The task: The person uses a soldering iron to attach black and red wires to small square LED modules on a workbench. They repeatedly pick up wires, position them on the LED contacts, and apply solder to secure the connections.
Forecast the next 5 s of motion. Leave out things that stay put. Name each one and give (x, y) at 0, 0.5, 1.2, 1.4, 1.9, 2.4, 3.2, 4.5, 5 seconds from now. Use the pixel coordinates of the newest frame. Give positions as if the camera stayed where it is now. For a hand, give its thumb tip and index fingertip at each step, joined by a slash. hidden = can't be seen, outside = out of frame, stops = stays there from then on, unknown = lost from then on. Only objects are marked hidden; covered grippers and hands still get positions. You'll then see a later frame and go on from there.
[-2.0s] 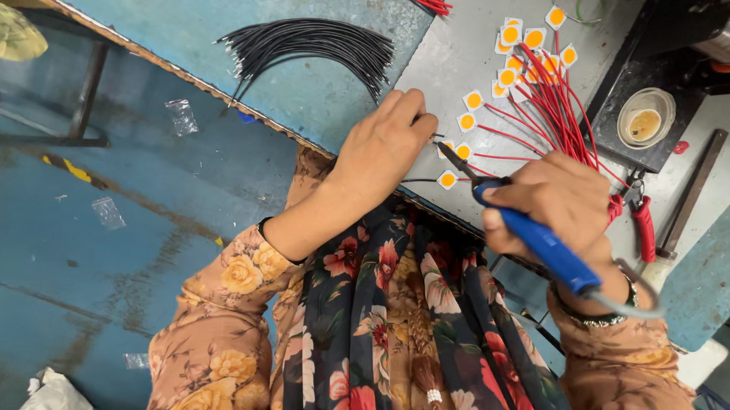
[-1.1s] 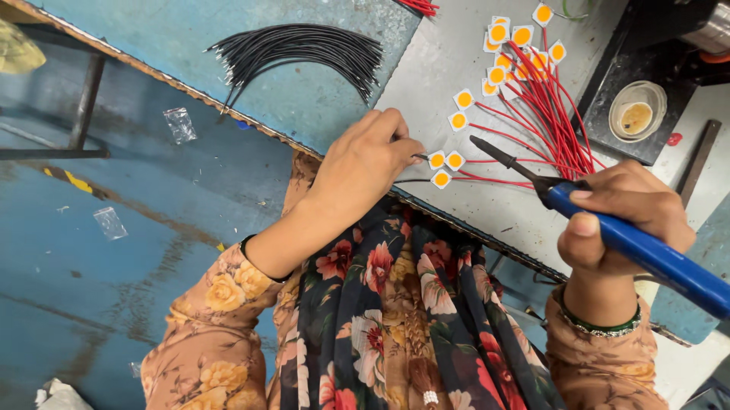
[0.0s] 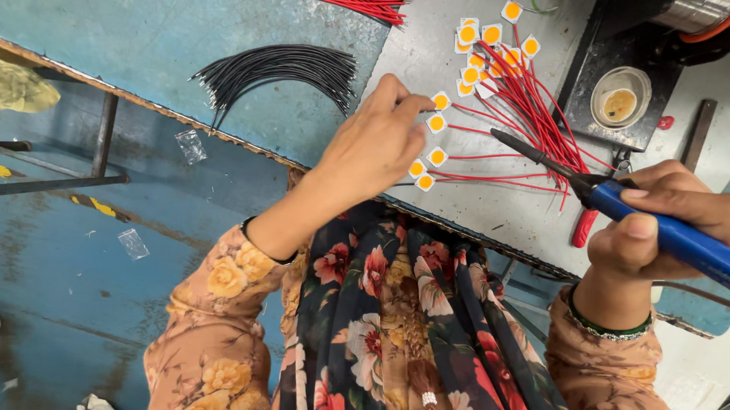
blue soldering iron: (633, 207) (603, 223) (549, 229) (545, 228) (527, 229) (527, 225) (521, 220) (615, 194) (577, 182)
short black wire: hidden (416, 142) (412, 154) (411, 154) (410, 156) (408, 157) (408, 158) (392, 161) (392, 161)
short black wire: hidden hidden hidden hidden hidden hidden hidden (378, 85) (424, 116)
left hand: (421, 132)/(427, 105) (410, 150)/(405, 140) (409, 159)/(403, 151) (408, 159)/(403, 151) (401, 159)/(400, 151) (397, 160)/(399, 149) (397, 158)/(399, 147) (387, 107)/(409, 90) (407, 116)/(419, 111)
right hand: (642, 212)/(649, 194) (592, 217)/(614, 191) (508, 213)/(531, 197) (503, 211)/(525, 197) (487, 206)/(506, 195) (487, 201)/(500, 196) (478, 200)/(497, 193) (622, 193)/(639, 171) (543, 167)/(562, 149)

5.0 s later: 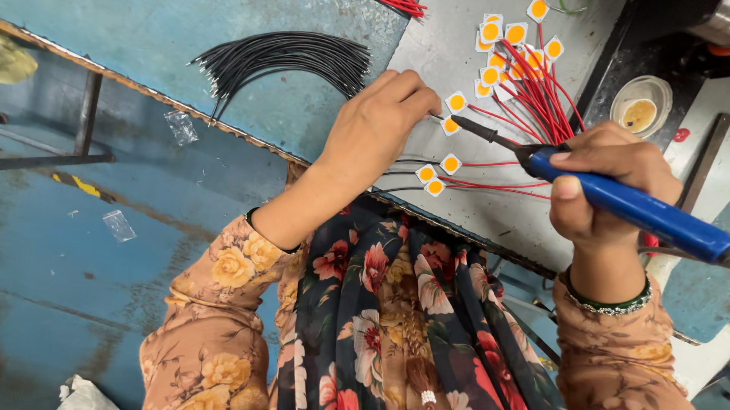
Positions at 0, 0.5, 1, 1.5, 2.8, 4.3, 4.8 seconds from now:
blue soldering iron: (593, 189) (572, 197) (563, 199) (526, 195) (650, 169) (605, 177) (584, 177)
short black wire: (435, 115) (435, 120) (436, 119) (436, 119) (424, 141) stops
left hand: (417, 115)/(430, 110) (418, 121)/(429, 113) (420, 121)/(428, 113) (420, 117)/(428, 102) (341, 73)/(337, 66) (426, 106)/(428, 100) (424, 107)/(426, 101)
right hand: (559, 172)/(578, 155) (533, 177)/(556, 164) (520, 177)/(548, 168) (481, 174)/(501, 166) (676, 182)/(686, 163) (553, 149)/(576, 138) (527, 149)/(552, 139)

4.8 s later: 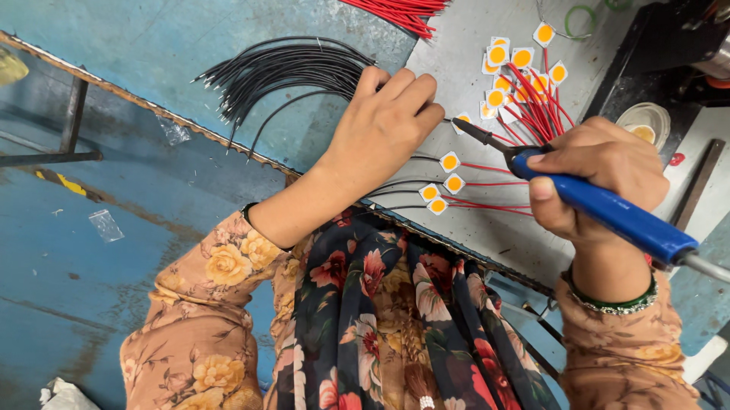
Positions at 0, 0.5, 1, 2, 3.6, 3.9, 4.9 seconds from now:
blue soldering iron: (579, 194) (566, 184) (569, 188) (572, 185) hidden hidden hidden
square LED module with red wire: (438, 205) (438, 205) (438, 205) (438, 205) (438, 205) (438, 205) (470, 187)
square LED module with red wire: (430, 192) (430, 192) (430, 192) (430, 192) (430, 192) (430, 192) (457, 174)
square LED module with red wire: (454, 183) (454, 183) (454, 183) (454, 183) (454, 183) (454, 183) (485, 164)
square LED module with red wire: (449, 162) (449, 162) (449, 162) (449, 162) (449, 162) (449, 162) (472, 152)
square LED module with red wire: (461, 122) (461, 122) (461, 122) (461, 122) (472, 121) (474, 129) (480, 147)
short black wire: (392, 191) (392, 191) (392, 191) (392, 191) (392, 191) (392, 191) (414, 179)
short black wire: (404, 180) (404, 180) (404, 180) (404, 180) (404, 180) (404, 180) (421, 153)
short black wire: (446, 120) hidden hidden hidden (456, 119) (460, 128) (416, 123)
short black wire: (404, 207) (404, 207) (404, 207) (404, 207) (404, 207) (404, 207) (435, 195)
left hand: (427, 122)/(429, 117) (428, 122)/(427, 118) (426, 120)/(425, 116) (428, 116)/(432, 113) (435, 117)/(447, 112) (438, 127)/(451, 121) (383, 178)/(367, 88)
right hand: (526, 166)/(549, 157) (514, 158)/(534, 148) (520, 161)/(541, 153) (522, 159)/(543, 150) unknown

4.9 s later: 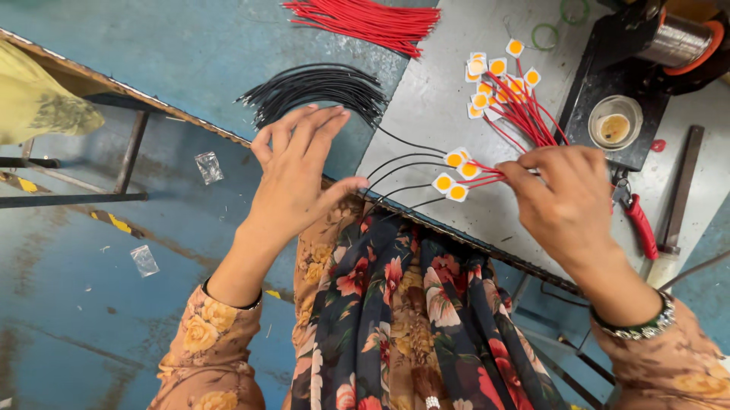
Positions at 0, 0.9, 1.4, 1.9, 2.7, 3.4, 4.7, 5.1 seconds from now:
square LED module with red wire: hidden hidden hidden hidden (455, 171) (455, 190) stops
square LED module with red wire: hidden hidden hidden hidden (463, 125) (457, 128) (482, 85) (500, 77)

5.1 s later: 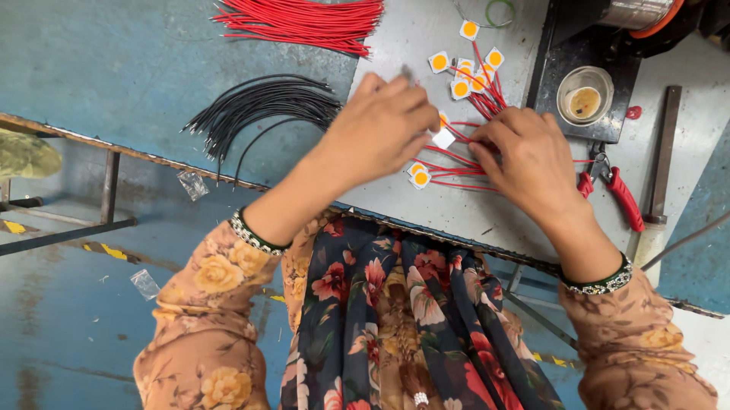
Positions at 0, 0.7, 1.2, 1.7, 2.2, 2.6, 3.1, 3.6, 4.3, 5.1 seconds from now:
square LED module with red wire: (416, 170) (416, 170) (416, 170) (416, 170) (416, 170) (416, 170) (416, 170) (414, 167) (419, 183) (420, 192)
square LED module with red wire: hidden (397, 85) (406, 62) stops
square LED module with red wire: (441, 118) (441, 118) (445, 122) (425, 130) (406, 138) (403, 121) (398, 97) stops
square LED module with red wire: (393, 148) (393, 148) (393, 148) (395, 151) (387, 144) (408, 129) (393, 117) stops
left hand: (425, 140)/(429, 131) (417, 137)/(414, 123) (411, 122)/(412, 115) (392, 166)/(396, 142) (381, 159)/(385, 134) (403, 145)/(402, 120) (399, 136)/(395, 100) (416, 196)/(415, 155) (406, 197)/(412, 167) (398, 114)/(395, 112)
right hand: (473, 149)/(479, 141) (492, 120)/(497, 119) (477, 143)/(459, 131) (453, 166)/(453, 145) (460, 139)/(457, 133) (461, 123)/(467, 109) (462, 155)/(458, 145) (452, 172)/(450, 163) (440, 190)/(441, 182) (447, 147)/(451, 128)

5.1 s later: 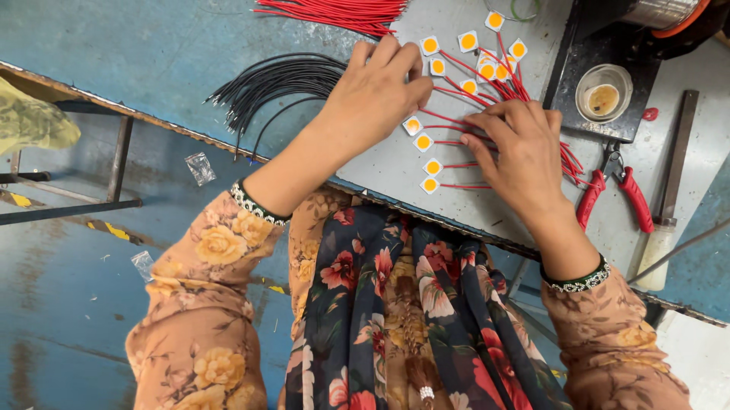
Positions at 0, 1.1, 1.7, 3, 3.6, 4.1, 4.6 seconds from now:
blue soldering iron: hidden hidden hidden hidden (519, 261) (507, 260) (500, 255)
left hand: (416, 103)/(414, 100) (397, 132)/(412, 118) (323, 85)/(323, 75) (393, 185)/(389, 179) (393, 180)/(393, 177) stops
right hand: (464, 140)/(469, 120) (495, 129)/(497, 112) (721, 127)/(699, 127) outside/(710, 242) (484, 252)/(505, 233) (474, 247)/(491, 231) (467, 243)/(485, 229)

